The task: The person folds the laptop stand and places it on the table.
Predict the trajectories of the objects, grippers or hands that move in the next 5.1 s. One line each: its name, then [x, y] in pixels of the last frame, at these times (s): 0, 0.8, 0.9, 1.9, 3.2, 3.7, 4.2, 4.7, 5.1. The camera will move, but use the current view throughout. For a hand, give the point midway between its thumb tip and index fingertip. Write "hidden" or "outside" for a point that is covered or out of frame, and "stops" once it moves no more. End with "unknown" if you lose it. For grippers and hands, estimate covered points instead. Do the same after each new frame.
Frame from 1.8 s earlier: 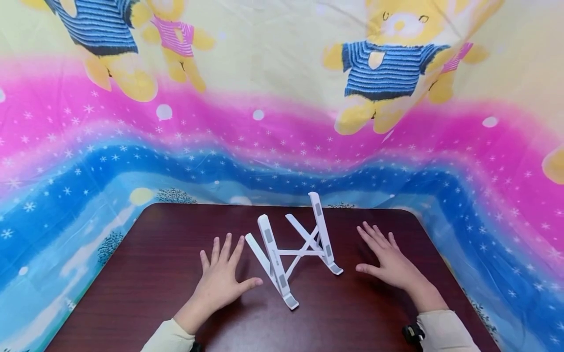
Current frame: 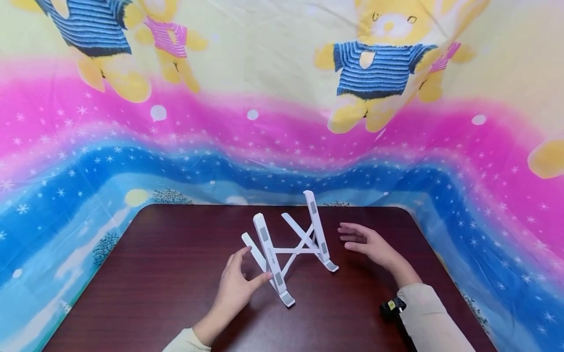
left hand: [264, 260] [272, 268] [273, 268] [277, 272] [270, 259] [269, 255] stops
right hand: [346, 235] [332, 235] [331, 235] [323, 238] [328, 248] [328, 251] stops

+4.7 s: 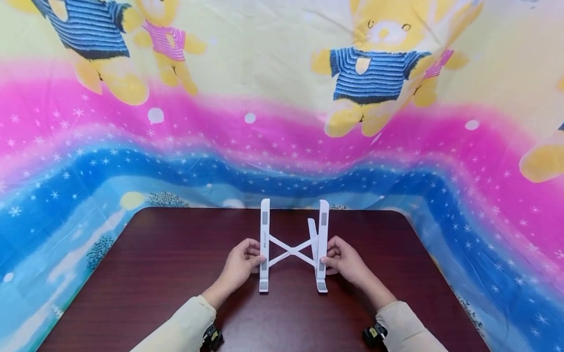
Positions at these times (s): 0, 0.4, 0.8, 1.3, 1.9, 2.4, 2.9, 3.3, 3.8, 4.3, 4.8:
left hand: [266, 254] [266, 254] [267, 254] [269, 253] [273, 253] [275, 253] [277, 252] [279, 252] [281, 252] [285, 252] [287, 251]
right hand: [326, 257] [326, 256] [325, 257] [323, 256] [320, 255] [319, 254] [317, 254] [315, 254] [313, 254] stops

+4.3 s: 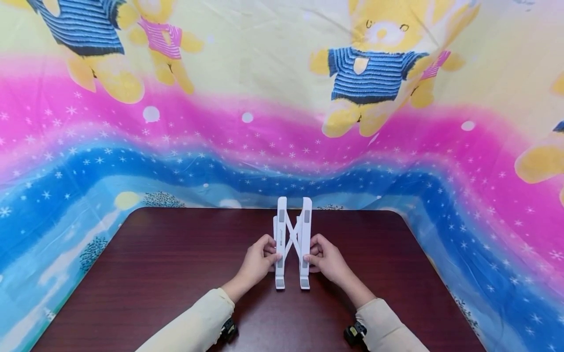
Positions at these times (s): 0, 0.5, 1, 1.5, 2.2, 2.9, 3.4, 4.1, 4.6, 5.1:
white folding laptop stand: [293, 242] [293, 242] [293, 242] [293, 242] [294, 242] [293, 242] [293, 243] [300, 244] [306, 246] [307, 245]
left hand: [282, 252] [284, 252] [286, 252] [288, 252] [290, 252] [291, 268] [289, 275] [288, 275] [285, 274] [294, 284]
right hand: [309, 254] [306, 253] [304, 253] [303, 253] [301, 253] [311, 218] [302, 206] [315, 209] [325, 213] [325, 213]

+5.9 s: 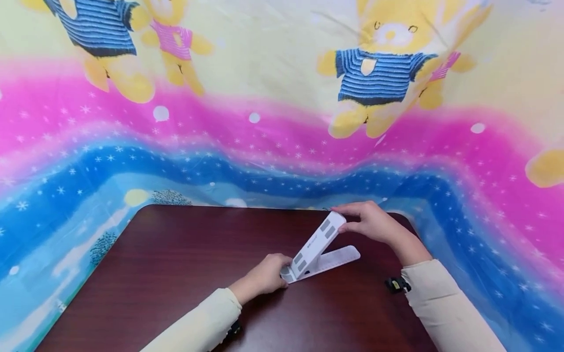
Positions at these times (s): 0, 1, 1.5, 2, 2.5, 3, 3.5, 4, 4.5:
white folding laptop stand: [316, 251] [312, 254] [287, 251] [286, 250] [287, 251] [288, 253] [290, 254] [293, 253] [296, 254]
left hand: [294, 276] [285, 269] [262, 262] [263, 262] [289, 238] [312, 226] [313, 226] [312, 226] [307, 227]
right hand: [338, 221] [333, 228] [309, 227] [311, 228] [330, 251] [333, 265] [330, 273] [330, 279] [324, 285]

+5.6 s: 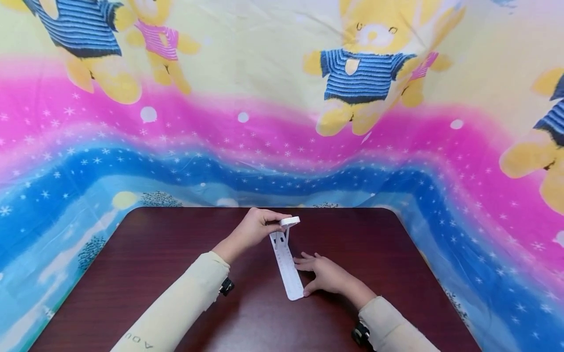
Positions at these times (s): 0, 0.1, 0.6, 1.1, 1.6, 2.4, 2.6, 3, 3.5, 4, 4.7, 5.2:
left hand: [290, 224] [292, 223] [290, 222] [287, 221] [273, 230] [280, 242] [280, 244] [280, 247] [281, 245] [281, 242] [278, 234] [283, 227]
right hand: [299, 280] [297, 279] [292, 271] [291, 267] [293, 249] [289, 244] [288, 244] [288, 247] [288, 246] [288, 243] [290, 233] [288, 227]

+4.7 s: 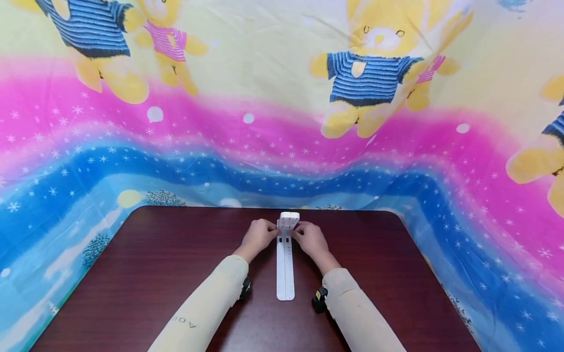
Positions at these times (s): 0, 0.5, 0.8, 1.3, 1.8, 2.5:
white folding laptop stand: [285, 247] [286, 248] [286, 251] [286, 255] [286, 259] [285, 260]
left hand: [281, 235] [286, 228] [285, 230] [285, 239] [285, 245] [284, 250]
right hand: [293, 234] [291, 229] [292, 232] [293, 238] [292, 246] [291, 248]

